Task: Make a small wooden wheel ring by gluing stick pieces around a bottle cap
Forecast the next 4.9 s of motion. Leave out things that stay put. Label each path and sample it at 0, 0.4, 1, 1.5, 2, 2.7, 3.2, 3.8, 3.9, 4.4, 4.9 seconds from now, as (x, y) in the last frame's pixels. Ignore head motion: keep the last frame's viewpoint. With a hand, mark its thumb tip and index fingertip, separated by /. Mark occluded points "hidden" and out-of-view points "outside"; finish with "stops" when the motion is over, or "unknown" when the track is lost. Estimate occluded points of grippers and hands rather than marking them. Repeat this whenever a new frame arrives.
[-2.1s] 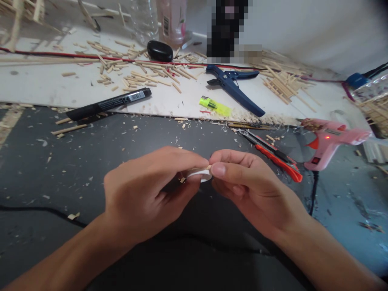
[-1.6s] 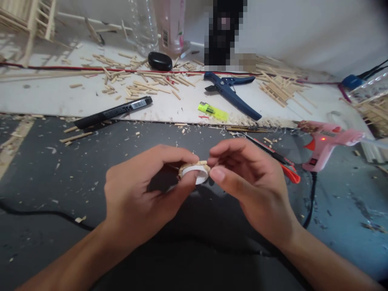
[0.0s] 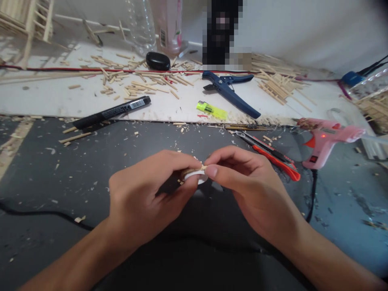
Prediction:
white bottle cap: (196, 176) (194, 177) (192, 172) (193, 174) (195, 176) (195, 178) (194, 176) (192, 172) (191, 173) (188, 168) (187, 168)
small wooden ring: (195, 170) (193, 170) (191, 164) (192, 166) (194, 168) (193, 171) (193, 168) (190, 164) (190, 164) (188, 160) (187, 160)
left hand: (195, 168)/(203, 168) (194, 169)/(202, 168) (185, 160)/(193, 160) (187, 162)/(195, 163) (188, 164)/(197, 167) (195, 163)/(201, 165) (196, 168)/(204, 144) (187, 165)/(188, 151) (186, 165)/(187, 151) (187, 161)/(186, 149) (184, 162)/(183, 147)
right hand: (203, 169)/(208, 166) (200, 167)/(205, 167) (203, 166)/(203, 161) (204, 169)/(199, 170) (204, 169)/(204, 170) (201, 173)/(204, 168) (197, 176)/(204, 168) (198, 170)/(201, 170) (198, 170)/(201, 170) (193, 174)/(198, 167) (190, 175)/(197, 168)

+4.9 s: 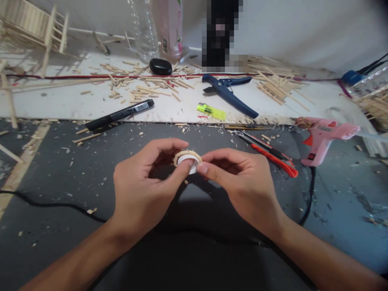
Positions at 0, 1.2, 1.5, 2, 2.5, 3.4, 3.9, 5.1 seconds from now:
white bottle cap: (187, 162) (187, 160) (187, 161) (189, 161) (184, 157) (147, 153) stops
small wooden ring: (187, 156) (188, 154) (188, 154) (190, 153) (204, 139) (200, 176) (196, 181) (198, 184)
left hand: (185, 159)/(184, 145) (176, 154)/(179, 170) (182, 156)/(179, 171) (182, 158)/(182, 179) (172, 156)/(175, 178) (195, 174)/(201, 172) (193, 175)/(200, 176) (189, 173)/(199, 180)
right hand: (191, 169)/(197, 163) (197, 165)/(196, 166) (198, 167)/(196, 168) (199, 167)/(197, 168) (210, 152)/(210, 151) (209, 178)/(214, 182) (207, 186)/(211, 184) (208, 183)/(209, 183)

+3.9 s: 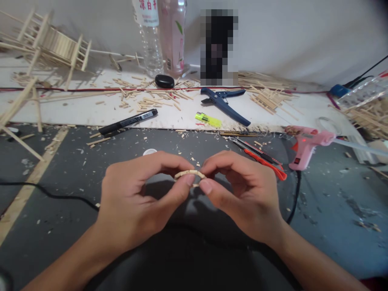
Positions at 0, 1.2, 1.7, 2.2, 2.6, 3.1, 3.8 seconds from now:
small wooden ring: (190, 176) (191, 179) (190, 170) (192, 168) (190, 166) (191, 176) (194, 178)
pink hot glue gun: (309, 142) (309, 142) (309, 142) (309, 142) (309, 142) (310, 141) (355, 148)
left hand: (188, 172)/(193, 173) (184, 170)/(192, 176) (195, 164)/(192, 158) (191, 160)/(188, 160) (187, 158)/(184, 157) (196, 163)/(192, 165) (208, 174)/(198, 168)
right hand: (198, 180)/(201, 178) (199, 178)/(200, 178) (200, 176)/(203, 182) (201, 173)/(205, 177) (199, 171)/(203, 165) (296, 145)/(300, 148) (323, 141)/(325, 156)

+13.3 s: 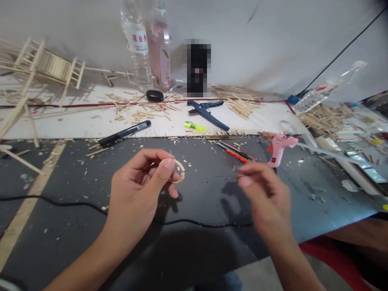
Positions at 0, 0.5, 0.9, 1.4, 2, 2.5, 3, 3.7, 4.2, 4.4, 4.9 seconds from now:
small wooden ring: (176, 171) (173, 170) (172, 169) (175, 170) (176, 173) (182, 173) (183, 173) (183, 174) (182, 177) (182, 177) (186, 177)
left hand: (173, 159)/(171, 162) (170, 158)/(169, 160) (171, 158)/(167, 158) (171, 160)/(171, 158) (172, 165)/(169, 164) (178, 167)/(174, 166) (179, 170)/(178, 169) (177, 168)/(179, 169) (175, 173)/(179, 169) (175, 172)/(180, 171) (176, 181)/(183, 180)

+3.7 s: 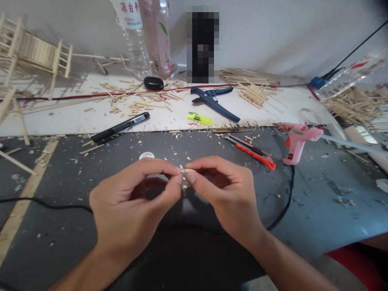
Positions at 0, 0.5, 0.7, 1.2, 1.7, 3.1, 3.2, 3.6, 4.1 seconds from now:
small wooden ring: (185, 178) (183, 181) (184, 182) (189, 183) (193, 193) (186, 185) (186, 184) (183, 177) (203, 148)
left hand: (178, 170)/(180, 173) (175, 175)/(180, 172) (175, 174)/(181, 175) (176, 187)/(184, 188) (174, 198)/(186, 204) (176, 171)/(184, 178) (177, 170)/(183, 176) (178, 168)/(176, 167) (159, 145)/(161, 151)
right hand: (185, 175)/(184, 173) (187, 176)/(190, 173) (187, 177)/(188, 175) (187, 187)/(188, 181) (192, 198)/(190, 193) (184, 181)/(188, 174) (186, 178)/(189, 173) (188, 175)/(189, 169) (209, 139)/(212, 133)

